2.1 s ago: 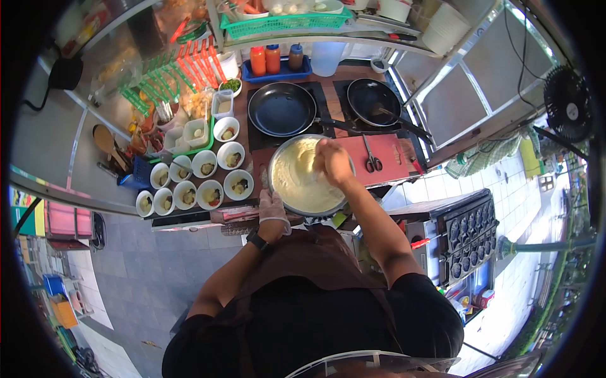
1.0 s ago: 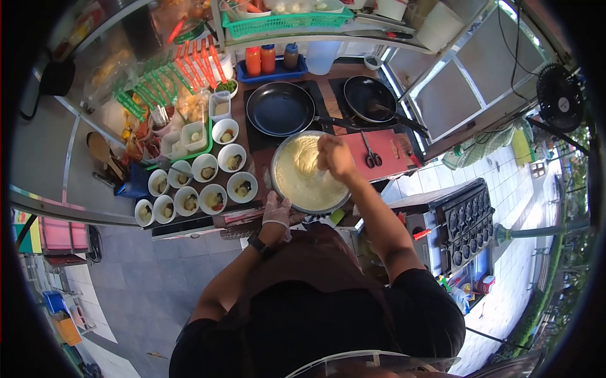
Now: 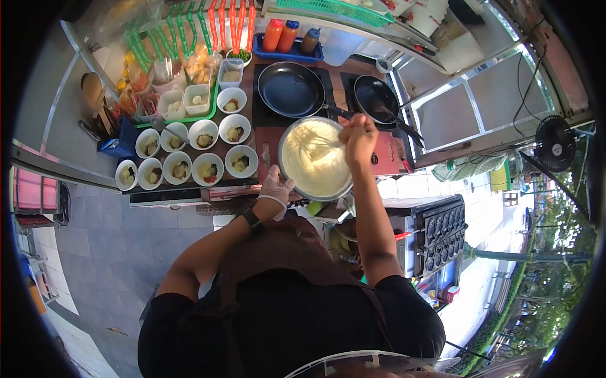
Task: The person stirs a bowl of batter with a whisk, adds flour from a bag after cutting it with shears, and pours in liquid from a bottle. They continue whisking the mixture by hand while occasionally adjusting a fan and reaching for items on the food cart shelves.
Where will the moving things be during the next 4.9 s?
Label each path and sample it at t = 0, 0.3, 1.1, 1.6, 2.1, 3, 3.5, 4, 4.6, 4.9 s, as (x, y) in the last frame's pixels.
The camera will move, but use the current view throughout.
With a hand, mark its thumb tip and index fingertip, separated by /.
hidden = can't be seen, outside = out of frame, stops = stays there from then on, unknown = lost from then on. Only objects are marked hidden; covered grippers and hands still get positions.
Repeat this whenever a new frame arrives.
metal wire whisk: (331, 143) (324, 151) (324, 145) (325, 146) (324, 152) (339, 148) (333, 153) (332, 152) (346, 152) (348, 146)
right hand: (343, 126)/(339, 130) (342, 126)/(338, 133) (342, 122)/(338, 130) (345, 121)/(342, 128) (340, 124)/(338, 133) (356, 115)/(351, 126) (352, 117)/(347, 127) (346, 115)/(342, 128) (359, 113)/(355, 123) (362, 113)/(353, 123)

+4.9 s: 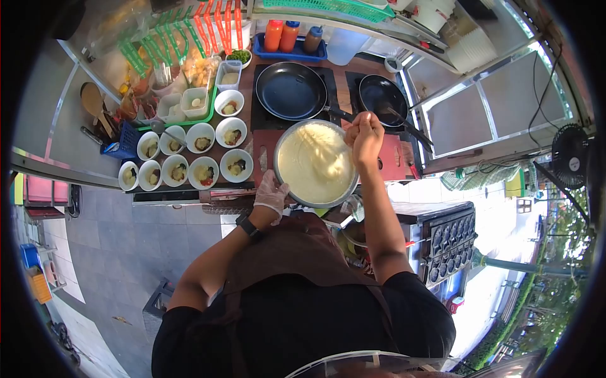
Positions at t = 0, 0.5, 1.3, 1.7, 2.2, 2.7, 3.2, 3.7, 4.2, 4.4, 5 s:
metal wire whisk: (343, 153) (341, 160) (337, 162) (330, 152) (335, 150) (317, 140) (327, 167) (320, 159) (340, 152) stops
left hand: (285, 185)/(284, 177) (287, 184)/(283, 176) (287, 183)/(284, 178) (283, 184)/(283, 176) (289, 183)/(286, 178) (284, 169)/(282, 166) (284, 170)/(282, 163) (282, 171)/(279, 162) (276, 165)/(269, 156) (330, 165)/(323, 157) (376, 191)/(371, 187)
right hand: (358, 116)/(349, 128) (355, 118)/(351, 122) (352, 126)/(346, 135) (353, 124)/(345, 131) (358, 125)/(350, 131) (344, 101)/(333, 112) (357, 129)/(347, 139) (352, 131)/(344, 138) (434, 196)/(432, 195) (463, 207)/(460, 207) (432, 321)/(422, 325)

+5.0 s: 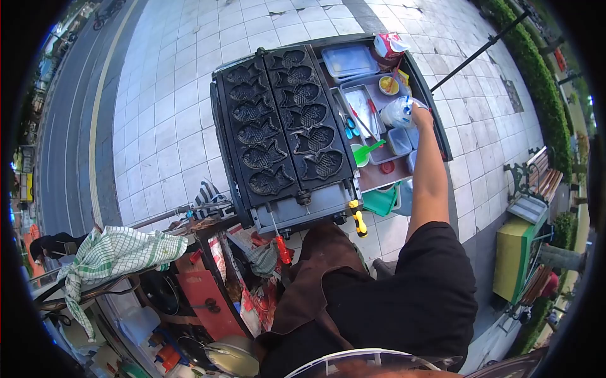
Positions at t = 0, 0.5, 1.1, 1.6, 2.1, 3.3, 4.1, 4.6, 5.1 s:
blue and white flour bag: (401, 112) (408, 103) (229, 329) (209, 342) (198, 345) (203, 332) (202, 328) (198, 331) (196, 329)
black-handled kitchen shears: (207, 306) (207, 306) (207, 306) (202, 300) (196, 293) hidden (196, 284) (185, 280) (182, 281)
left hand: (235, 286)/(233, 285) (276, 309)/(277, 308) (286, 351)/(288, 349) (251, 373)/(248, 373) (217, 348)/(205, 343) (184, 332)/(181, 330) (181, 332)/(176, 330) (181, 338)/(174, 336) (180, 336)/(173, 335)
right hand: (415, 104)/(420, 114) (422, 93)/(423, 96) (211, 336)/(226, 325) (193, 356)/(192, 346) (201, 295)/(196, 292) (201, 294)/(194, 287) (202, 283)/(197, 278) (194, 284)/(194, 283) (192, 288)/(187, 281)

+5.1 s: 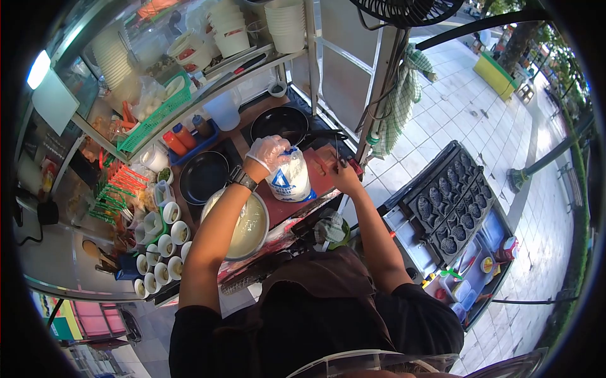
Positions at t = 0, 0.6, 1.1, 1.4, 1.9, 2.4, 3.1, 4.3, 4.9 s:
blue and white flour bag: (288, 176) (283, 173) (284, 175) (282, 175) (282, 176) (282, 175) (284, 177) (277, 170) (277, 170)
black-handled kitchen shears: (339, 158) (330, 176) (316, 163) (308, 155) (305, 154) (302, 157) (302, 158) (314, 168) (317, 170)
left hand: (288, 157)/(287, 149) (289, 151)/(287, 139) (292, 143)/(291, 145) (291, 145)/(289, 147) (292, 145)/(290, 146) (292, 145)/(288, 146) (293, 147)/(293, 147) (295, 271)/(295, 272) (300, 249)/(302, 250)
right hand: (332, 168)/(333, 162) (328, 182)/(323, 174) (324, 176)/(320, 164) (317, 167)/(307, 152) (315, 165)/(302, 149) (306, 168)/(296, 152) (302, 164)/(303, 151) (314, 173)/(318, 166) (352, 249)/(354, 242)

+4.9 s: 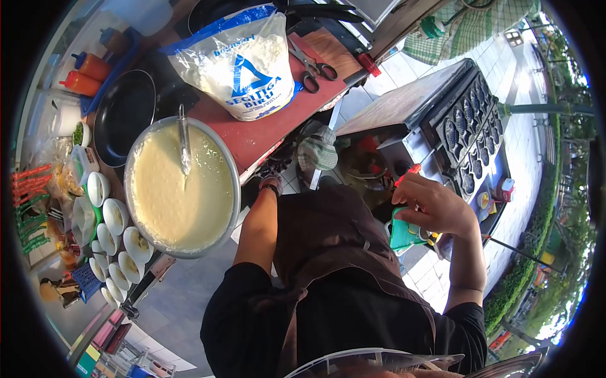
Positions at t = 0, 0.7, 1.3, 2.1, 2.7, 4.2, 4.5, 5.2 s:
blue and white flour bag: (241, 66) (241, 66) (249, 107) (272, 270) (190, 203) (230, 319) (258, 355) (231, 86)
left hand: (274, 174)/(276, 174) (278, 225)/(277, 221) (229, 330)/(230, 326) (189, 307)/(240, 292) (108, 246)/(126, 221) (152, 344)/(206, 269) (217, 362)/(167, 246) (205, 349)/(194, 274)
right hand: (399, 217)/(400, 203) (193, 52)/(184, 11) (282, 95)/(243, 93) (167, 242)/(167, 258) (60, 173)/(67, 177) unknown

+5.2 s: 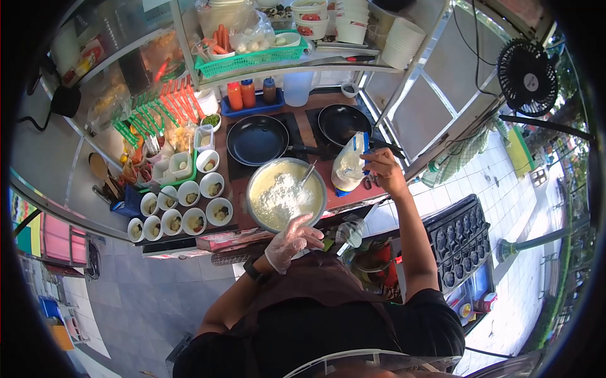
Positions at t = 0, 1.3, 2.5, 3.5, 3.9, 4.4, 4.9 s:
metal wire whisk: (307, 176) (292, 182) (295, 185) (298, 187) (288, 188) (287, 188) (293, 180)
blue and white flour bag: (350, 164) (324, 166) stops
left hand: (302, 242)/(311, 215) (248, 191)/(246, 187) stops
right hand: (374, 171)/(367, 168) (294, 157)/(289, 162) (298, 152)/(294, 160) (299, 154)/(295, 163) (290, 165)/(286, 174) (287, 164)/(284, 173) (298, 138)/(293, 148)

